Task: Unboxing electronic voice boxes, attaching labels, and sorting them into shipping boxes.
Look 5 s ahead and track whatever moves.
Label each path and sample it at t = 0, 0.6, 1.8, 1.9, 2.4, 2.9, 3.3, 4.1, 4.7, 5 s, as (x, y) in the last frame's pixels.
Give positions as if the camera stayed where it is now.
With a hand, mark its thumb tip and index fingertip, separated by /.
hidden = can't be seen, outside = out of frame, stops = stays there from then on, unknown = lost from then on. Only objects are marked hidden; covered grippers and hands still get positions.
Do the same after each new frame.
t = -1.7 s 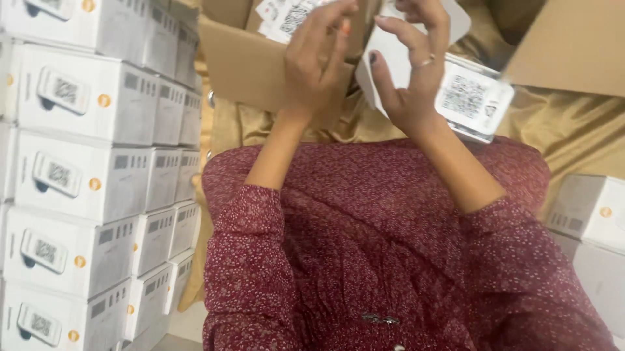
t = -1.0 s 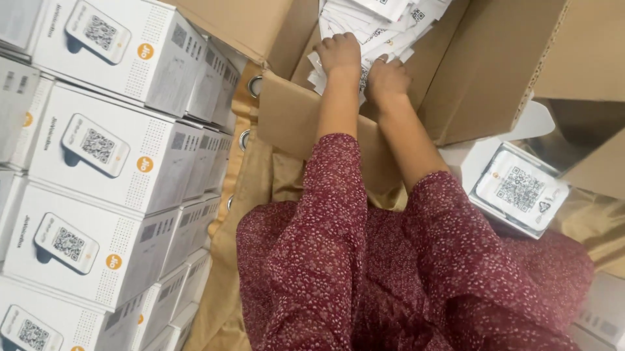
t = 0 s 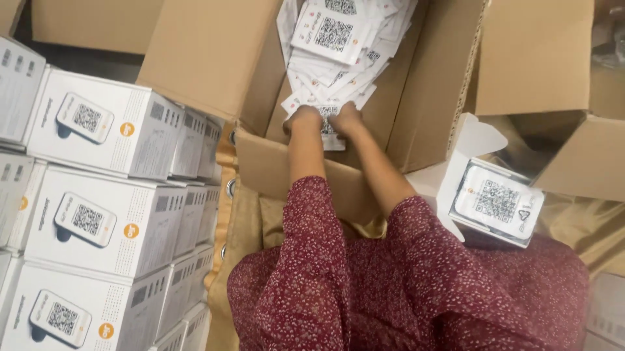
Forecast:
white JioVoiceBox box: (483, 195) (483, 195) (483, 195) (483, 195) (483, 195) (483, 195) (479, 191) (489, 195) (512, 191) (495, 188)
white QR code card: (327, 125) (325, 111) (590, 197) (556, 195) (511, 206) (498, 203) (495, 198) (495, 200) hidden hidden
left hand: (317, 121)/(311, 118) (300, 99)/(294, 99) (506, 197)/(477, 139) (486, 188)/(470, 144) (457, 199)/(451, 172) (448, 202)/(451, 180) (457, 210)/(455, 180) (441, 214)/(388, 195) (466, 209)/(482, 171) (455, 198)/(464, 162)
right hand: (327, 116)/(343, 109) (332, 104)/(349, 91) (550, 196)/(562, 180) (549, 198)/(574, 184) (514, 218)/(540, 204) (503, 217)/(538, 205) (495, 208)/(522, 192) (468, 212)/(501, 189) (518, 200)/(519, 188) (496, 205)/(493, 193)

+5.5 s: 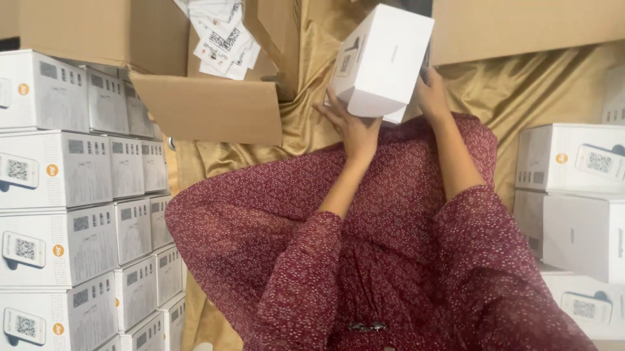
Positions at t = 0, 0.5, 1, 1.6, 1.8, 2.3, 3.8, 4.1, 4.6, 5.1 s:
white JioVoiceBox box: (381, 66) (351, 77) (354, 81) (353, 85) (354, 82) (351, 87) (349, 88) stops
left hand: (390, 113)/(323, 89) (314, 96)/(311, 78) (320, 107)/(319, 105) (312, 108)/(315, 101) (314, 108)/(317, 107) (314, 109)/(311, 100) (337, 134)/(334, 121) (348, 132)/(334, 117) (363, 119)/(343, 105) (363, 117)/(343, 104)
right hand: (413, 73)/(414, 62) (374, 113)/(384, 97) (379, 68)/(382, 63) (377, 77)/(374, 72) (379, 72)/(372, 71) (377, 87)/(375, 84) (375, 113)/(375, 109) (378, 105)/(383, 99) (377, 100)/(381, 99) (372, 114)/(371, 102)

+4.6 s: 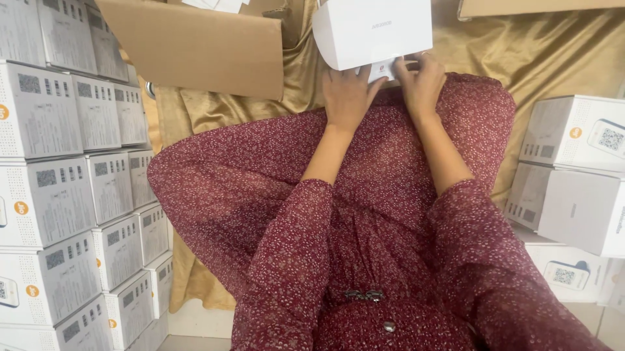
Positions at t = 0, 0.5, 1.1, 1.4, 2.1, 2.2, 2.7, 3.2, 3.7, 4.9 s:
white JioVoiceBox box: (373, 37) (370, 38) (377, 40) (373, 40) (367, 52) (370, 54) (368, 53) (372, 46) (374, 27) outside
left hand: (386, 79)/(364, 60) (386, 76)/(365, 59) (297, 69)/(308, 60) (342, 34)/outside (358, 82)/(337, 42) (358, 79)/(335, 40) (351, 83)/(326, 49) (351, 102)/(337, 42) (357, 37)/outside outside
right hand: (401, 58)/(404, 57) (395, 73)/(395, 59) (449, 34)/outside (405, 8)/outside (391, 65)/(392, 43) (396, 59)/(396, 41) (412, 54)/(412, 30) (425, 32)/(412, 22) outside/(416, 5) outside

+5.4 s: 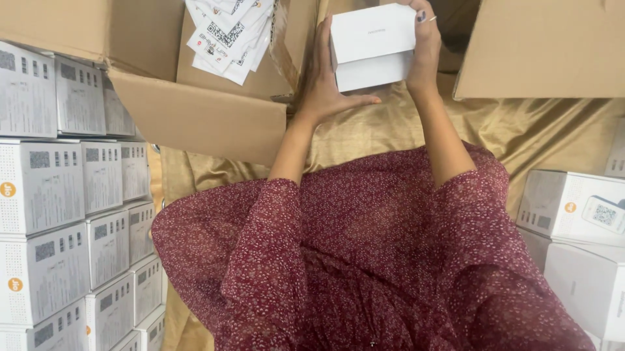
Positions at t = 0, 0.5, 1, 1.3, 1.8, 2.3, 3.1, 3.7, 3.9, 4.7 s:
white JioVoiceBox box: (373, 47) (380, 88) (374, 91) (379, 93) (381, 103) (379, 99) (362, 74) (362, 76) (362, 76) (557, 63)
left hand: (378, 96)/(326, 18) (382, 108)/(339, 44) (344, 58)/(336, 42) (346, 79)/(338, 49) (351, 107)/(354, 84) (354, 132)/(356, 104) (331, 113)/(327, 80) (347, 90)/(327, 80) (346, 90)/(329, 78) (520, 104)/(485, 46)
right hand: (423, 15)/(401, 14) (442, 30)/(411, 31) (424, 38)/(409, 30) (421, 57)/(415, 46) (429, 75)/(416, 74) (412, 100)/(406, 90) (416, 89)/(406, 83) (384, 91)/(397, 72) (383, 91)/(397, 74) (556, 112)/(622, 83)

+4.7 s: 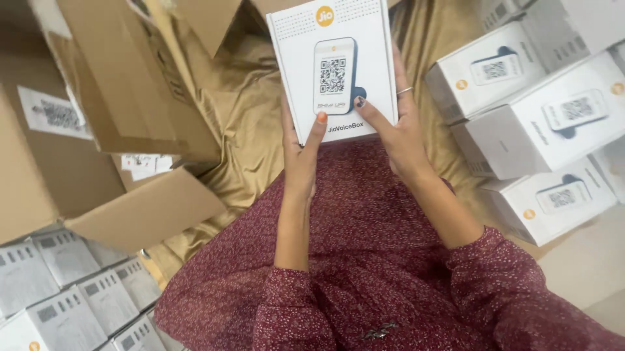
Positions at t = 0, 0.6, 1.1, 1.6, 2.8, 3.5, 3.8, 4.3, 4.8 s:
white JioVoiceBox box: (334, 70) (552, 71) (550, 64) (554, 55) hidden hidden hidden hidden hidden
white JioVoiceBox box: hidden hidden hidden hidden outside outside outside outside (273, 205)
left hand: (329, 117)/(286, 84) (507, 81)/(475, 50) (501, 99)/(471, 86) (487, 82)/(470, 63) outside outside outside outside (329, 239)/(224, 251)
right hand: (357, 107)/(393, 51) (507, 104)/(544, 75) (515, 77)/(568, 50) (512, 71)/(566, 38) outside outside outside (185, 347)/(166, 270) (336, 160)/(347, 101)

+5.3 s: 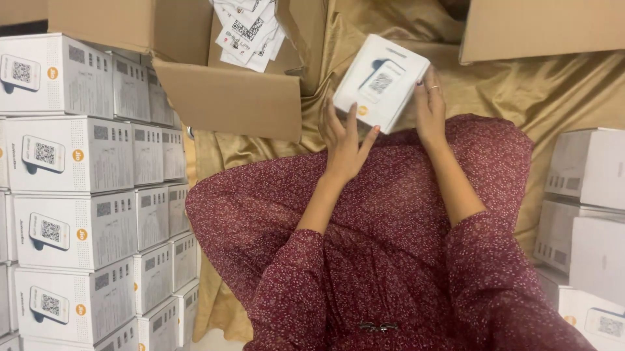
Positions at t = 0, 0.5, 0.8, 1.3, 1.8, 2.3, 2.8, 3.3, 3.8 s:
white JioVoiceBox box: (381, 83) (382, 81) (386, 80) (380, 80) (378, 70) (380, 75) (375, 77) (368, 81) (369, 71)
left hand: (387, 140)/(349, 96) (397, 109)/(353, 81) (402, 99)/(359, 64) (359, 139)/(371, 86) (378, 104)/(362, 57) (365, 71)/(358, 46) (371, 106)/(371, 75) (364, 107)/(365, 82) (370, 116)/(345, 70)
right hand: (418, 84)/(439, 65) (412, 86)/(419, 68) (410, 88)/(424, 67) (401, 89)/(420, 65) (450, 83)/(415, 63) (367, 125)/(414, 64) (434, 68)/(424, 59) (432, 64)/(403, 66) (416, 75)/(404, 78)

